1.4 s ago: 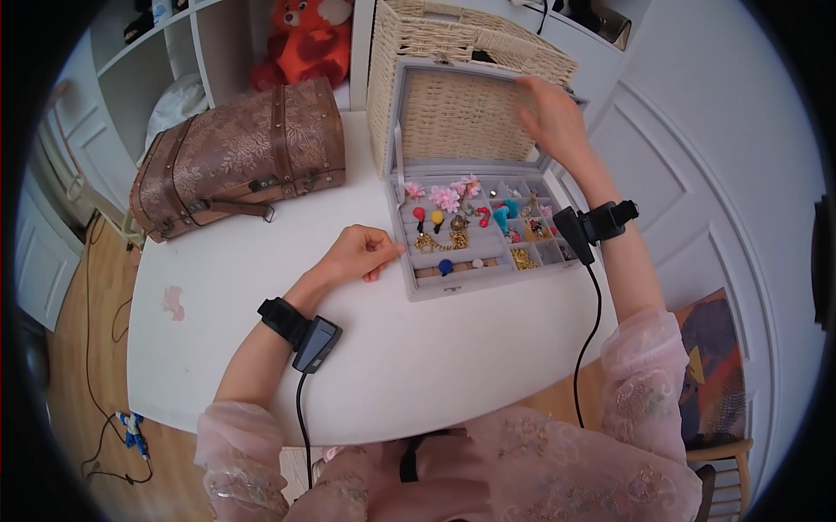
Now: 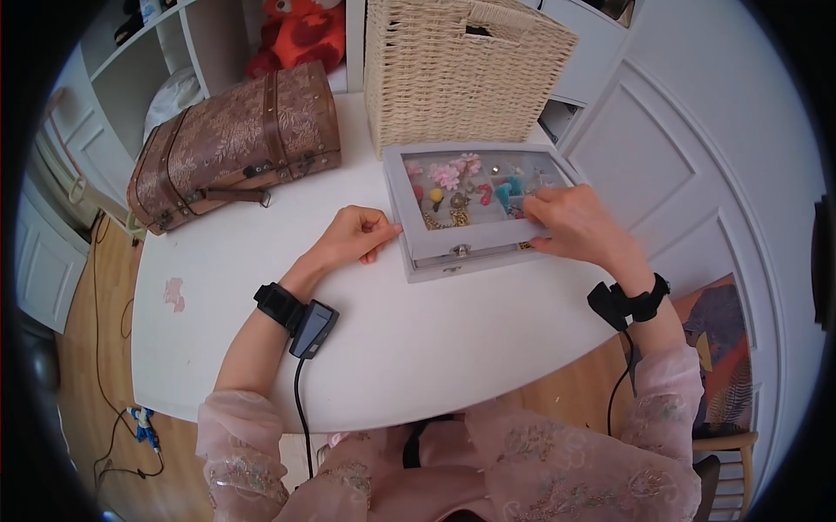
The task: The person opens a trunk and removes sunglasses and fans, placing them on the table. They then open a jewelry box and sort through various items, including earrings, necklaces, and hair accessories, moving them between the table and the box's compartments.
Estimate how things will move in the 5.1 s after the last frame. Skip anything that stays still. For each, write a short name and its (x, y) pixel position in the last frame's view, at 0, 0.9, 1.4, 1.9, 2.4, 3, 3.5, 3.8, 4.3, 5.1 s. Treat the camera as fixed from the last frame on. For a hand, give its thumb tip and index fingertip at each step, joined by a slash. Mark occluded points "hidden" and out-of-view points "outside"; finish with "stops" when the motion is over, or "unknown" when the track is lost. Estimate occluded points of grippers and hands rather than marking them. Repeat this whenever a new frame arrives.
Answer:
right hand: (542, 237)/(543, 216) (505, 249)/(510, 236) (498, 252)/(508, 232) (516, 203)/(523, 205) (513, 204)/(522, 207) (513, 205)/(522, 207) (514, 205)/(522, 207) (513, 204)/(522, 207) (514, 204)/(523, 207) (524, 211)/(533, 213)

